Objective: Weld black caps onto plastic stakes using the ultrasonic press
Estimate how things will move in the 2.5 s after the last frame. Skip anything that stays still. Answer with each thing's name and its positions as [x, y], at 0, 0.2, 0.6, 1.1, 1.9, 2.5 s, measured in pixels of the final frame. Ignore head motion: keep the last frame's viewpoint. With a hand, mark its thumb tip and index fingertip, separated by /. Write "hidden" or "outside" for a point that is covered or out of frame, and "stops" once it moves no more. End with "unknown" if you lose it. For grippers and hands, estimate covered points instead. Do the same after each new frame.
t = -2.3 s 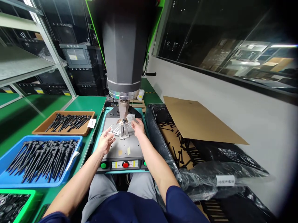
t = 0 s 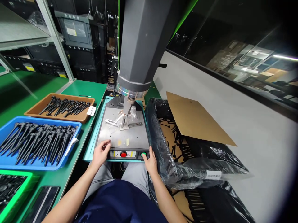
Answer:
black plastic stake with cap: [125, 120] [125, 120] [125, 120] [125, 120] [124, 120] [132, 142]
left hand: [111, 145]/[110, 141] [121, 136]/[117, 129] [122, 128]/[121, 128] [121, 129]/[119, 129] [120, 126]/[117, 117] [123, 137]/[122, 132]
right hand: [144, 154]/[150, 145] [144, 153]/[150, 145] [146, 152]/[149, 145] [134, 136]/[133, 134] [126, 112]/[126, 109] [135, 134]/[135, 131]

